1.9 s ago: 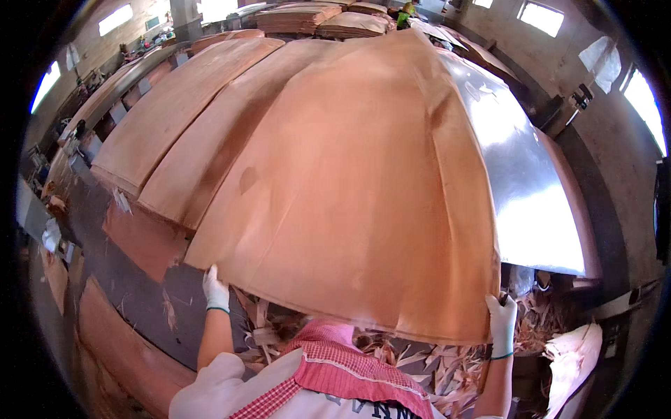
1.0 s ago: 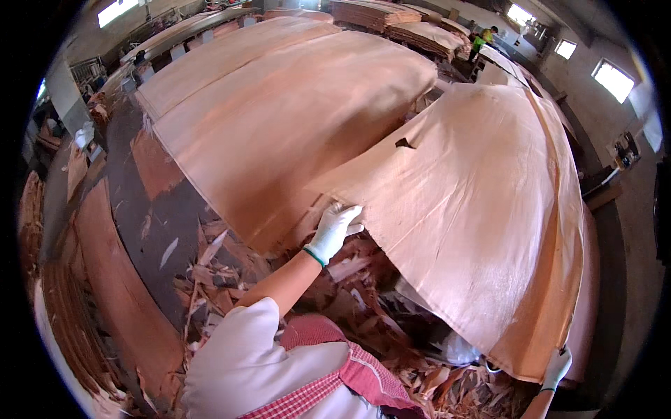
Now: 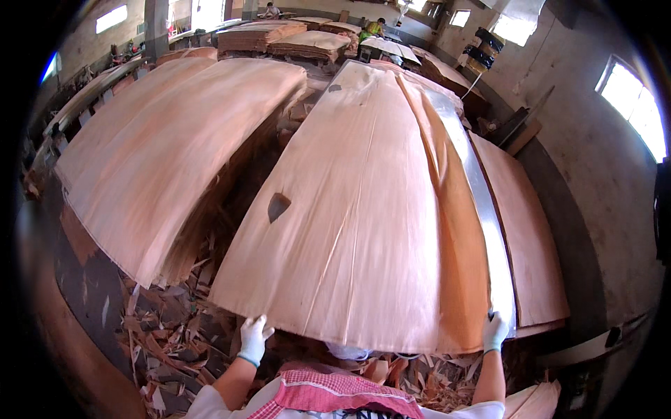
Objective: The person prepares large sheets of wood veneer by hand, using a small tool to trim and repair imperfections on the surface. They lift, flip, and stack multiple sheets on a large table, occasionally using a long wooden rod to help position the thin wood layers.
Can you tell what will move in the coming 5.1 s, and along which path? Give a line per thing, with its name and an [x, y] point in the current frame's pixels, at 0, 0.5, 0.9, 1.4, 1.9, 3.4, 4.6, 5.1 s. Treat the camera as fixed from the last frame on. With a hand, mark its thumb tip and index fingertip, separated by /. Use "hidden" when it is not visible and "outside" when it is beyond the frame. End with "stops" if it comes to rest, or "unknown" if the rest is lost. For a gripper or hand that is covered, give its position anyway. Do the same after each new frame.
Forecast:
large veneer sheet with holes: [367, 194] [369, 192] [384, 205] [392, 207] [403, 202] [386, 193] stops
small black knife: [491, 315] [485, 302] [479, 338] [468, 383] [485, 339] [426, 337] outside outside
long wooden rod: hidden hidden hidden [469, 343] [482, 330] [411, 214] [417, 227] [417, 227]
left hand: [262, 315]/[263, 316] [271, 294]/[269, 294] [315, 309]/[304, 298] [332, 314]/[314, 294] [334, 313]/[315, 292] [378, 333]/[377, 341] [373, 398]/[374, 393] [362, 411]/[359, 405]
right hand: [489, 314]/[492, 318] [482, 304]/[488, 307] [474, 346]/[481, 342] [468, 380]/[473, 382] [482, 340]/[487, 344] [415, 336]/[408, 338] outside outside

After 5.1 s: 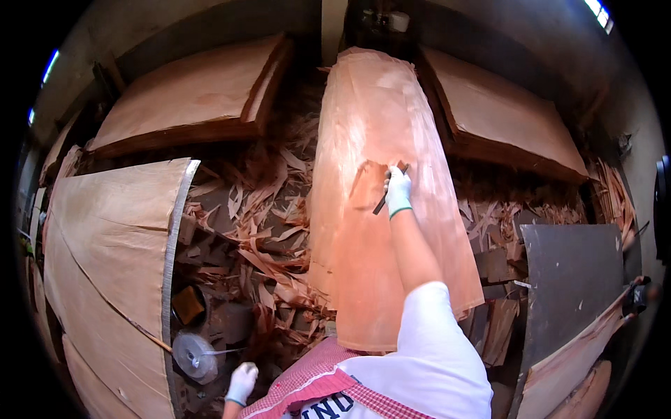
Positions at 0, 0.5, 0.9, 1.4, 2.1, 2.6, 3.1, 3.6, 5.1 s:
small black knife: [388, 192] [391, 339] [385, 329] outside [142, 416] [130, 406] [153, 405] [112, 368] [133, 383]
long wooden rod: [105, 299] [105, 299] [105, 299] [96, 312] [149, 322] [107, 299] stops
short ragged veneer scrap: [372, 251] [347, 258] [211, 325] outside [112, 415] [142, 393] [131, 394] stops
left hand: [257, 366]/[256, 364] [327, 225]/[335, 230] [199, 288]/[181, 261] outside outside [132, 393]/[138, 393] [117, 384]/[115, 379] [112, 370]/[107, 363] [115, 374]/[107, 363]
right hand: [395, 169]/[393, 173] [379, 344]/[381, 345] [347, 314]/[348, 293] outside [140, 414]/[139, 410] [128, 407]/[132, 403] [153, 409]/[155, 406] [115, 373]/[117, 372] [133, 385]/[134, 383]

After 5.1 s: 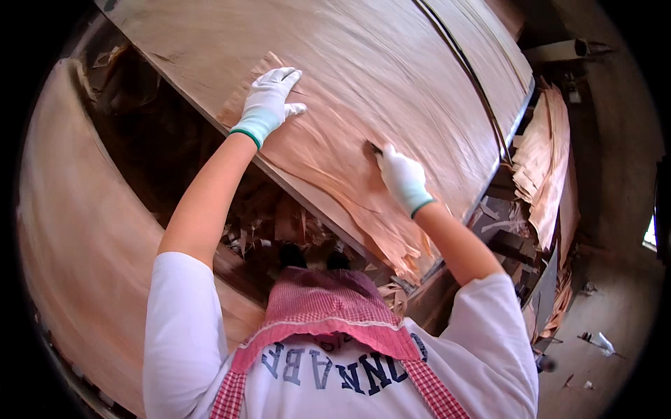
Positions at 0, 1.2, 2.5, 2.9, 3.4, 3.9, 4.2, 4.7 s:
small black knife: [375, 149] [423, 239] [488, 331] [495, 305] [522, 237] [530, 187] [539, 181] [539, 177]
short ragged veneer scrap: [325, 157] [346, 173] [456, 301] hidden hidden hidden hidden hidden
left hand: [302, 105]/[301, 75] [343, 144]/[335, 131] [464, 321]/[467, 311] [478, 215]/[474, 208] [493, 196]/[491, 197] [519, 168]/[520, 169] [535, 186]/[531, 184] [534, 178]/[531, 177]
right hand: [374, 153]/[383, 151] [422, 240]/[429, 236] [487, 324]/[486, 326] [505, 295]/[500, 291] [520, 232]/[519, 227] [529, 190]/[530, 187] [539, 182]/[539, 171] [539, 178]/[536, 172]

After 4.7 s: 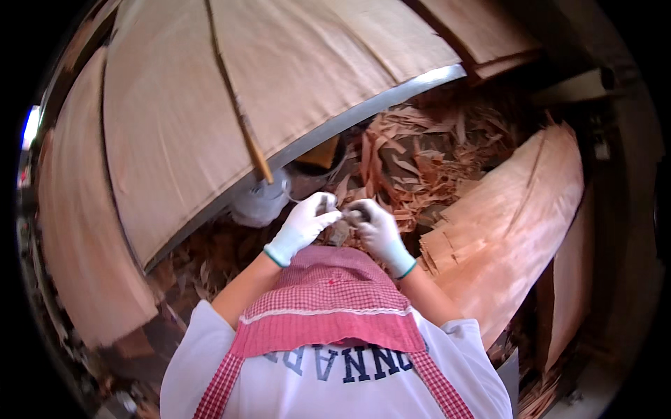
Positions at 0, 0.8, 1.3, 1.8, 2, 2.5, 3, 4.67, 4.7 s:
small black knife: [360, 214] [367, 197] [410, 150] [356, 154] [325, 160] [213, 189] [222, 63] [148, 119] [148, 119]
white tape strip: [341, 213] [354, 199] [346, 155] [309, 176] [229, 252] [192, 196] hidden [161, 132] [161, 133]
left hand: [332, 211]/[330, 210] [349, 192]/[346, 191] [316, 164]/[312, 165] [290, 197]/[289, 199] [201, 291]/[201, 294] [174, 196]/[176, 193] [120, 130]/[120, 129] stops
right hand: [354, 214]/[353, 202] [360, 200]/[356, 191] [405, 147]/[406, 146] [345, 153]/[345, 147] [324, 174]/[321, 166] [207, 194]/[210, 193] [214, 55]/[219, 62] [136, 117]/[139, 118] [136, 117]/[140, 118]

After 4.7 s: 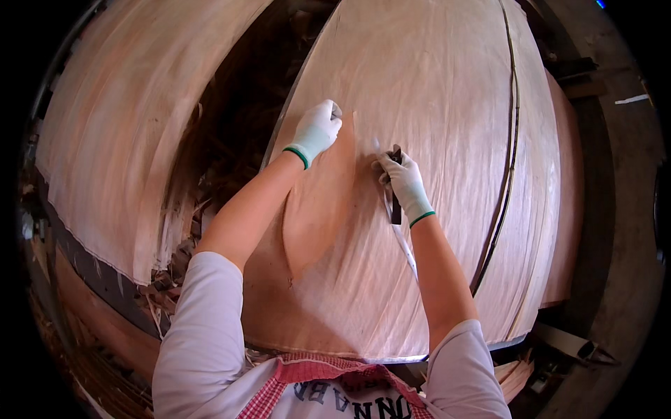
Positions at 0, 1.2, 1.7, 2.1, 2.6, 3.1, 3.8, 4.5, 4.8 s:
small black knife: [395, 189] [386, 143] [369, 111] [461, 233] [404, 287] [327, 267] [351, 243] [366, 190] [411, 281]
white tape strip: [404, 243] [405, 225] [397, 207] [403, 251] [458, 294] [402, 284] [359, 289] [356, 252] [382, 259]
left hand: [336, 119]/[337, 115] [338, 123]/[334, 106] [347, 126]/[353, 114] [315, 122]/[328, 112] [280, 265]/[282, 254] [299, 288]/[274, 265] [288, 265]/[286, 242] [342, 213]/[356, 191] [325, 209]/[331, 197]
right hand: [382, 155]/[381, 159] [359, 114]/[363, 121] [362, 119]/[371, 125] [463, 206]/[464, 200] [396, 288]/[394, 280] [314, 273]/[321, 274] [332, 246]/[338, 244] [359, 198]/[367, 198] [419, 257]/[417, 253]

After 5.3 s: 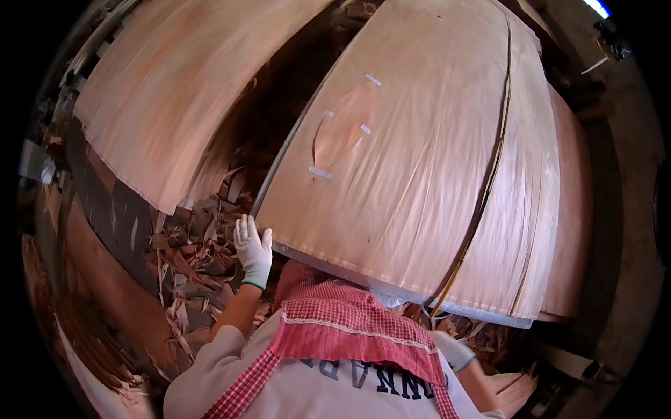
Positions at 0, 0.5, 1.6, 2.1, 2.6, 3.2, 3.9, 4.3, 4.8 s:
large veneer sheet with holes: [430, 152] [431, 136] [453, 132] [451, 122] [442, 116] [497, 219] stops
small black knife: hidden hidden [401, 245] [404, 240] [309, 218] [427, 346] outside outside outside
curved veneer offcut: hidden hidden [330, 138] [343, 125] [201, 152] hidden hidden hidden hidden
left hand: [267, 231]/[248, 217] [268, 227]/[257, 215] [318, 170]/[313, 156] [312, 156]/[314, 151] [194, 173]/[190, 169] [400, 149]/[404, 137] outside [451, 418]/[452, 416] outside
right hand: [419, 346]/[419, 337] [415, 332]/[417, 326] [388, 215]/[385, 216] [390, 210]/[387, 213] [300, 223]/[310, 211] [429, 345]/[424, 343] outside outside outside

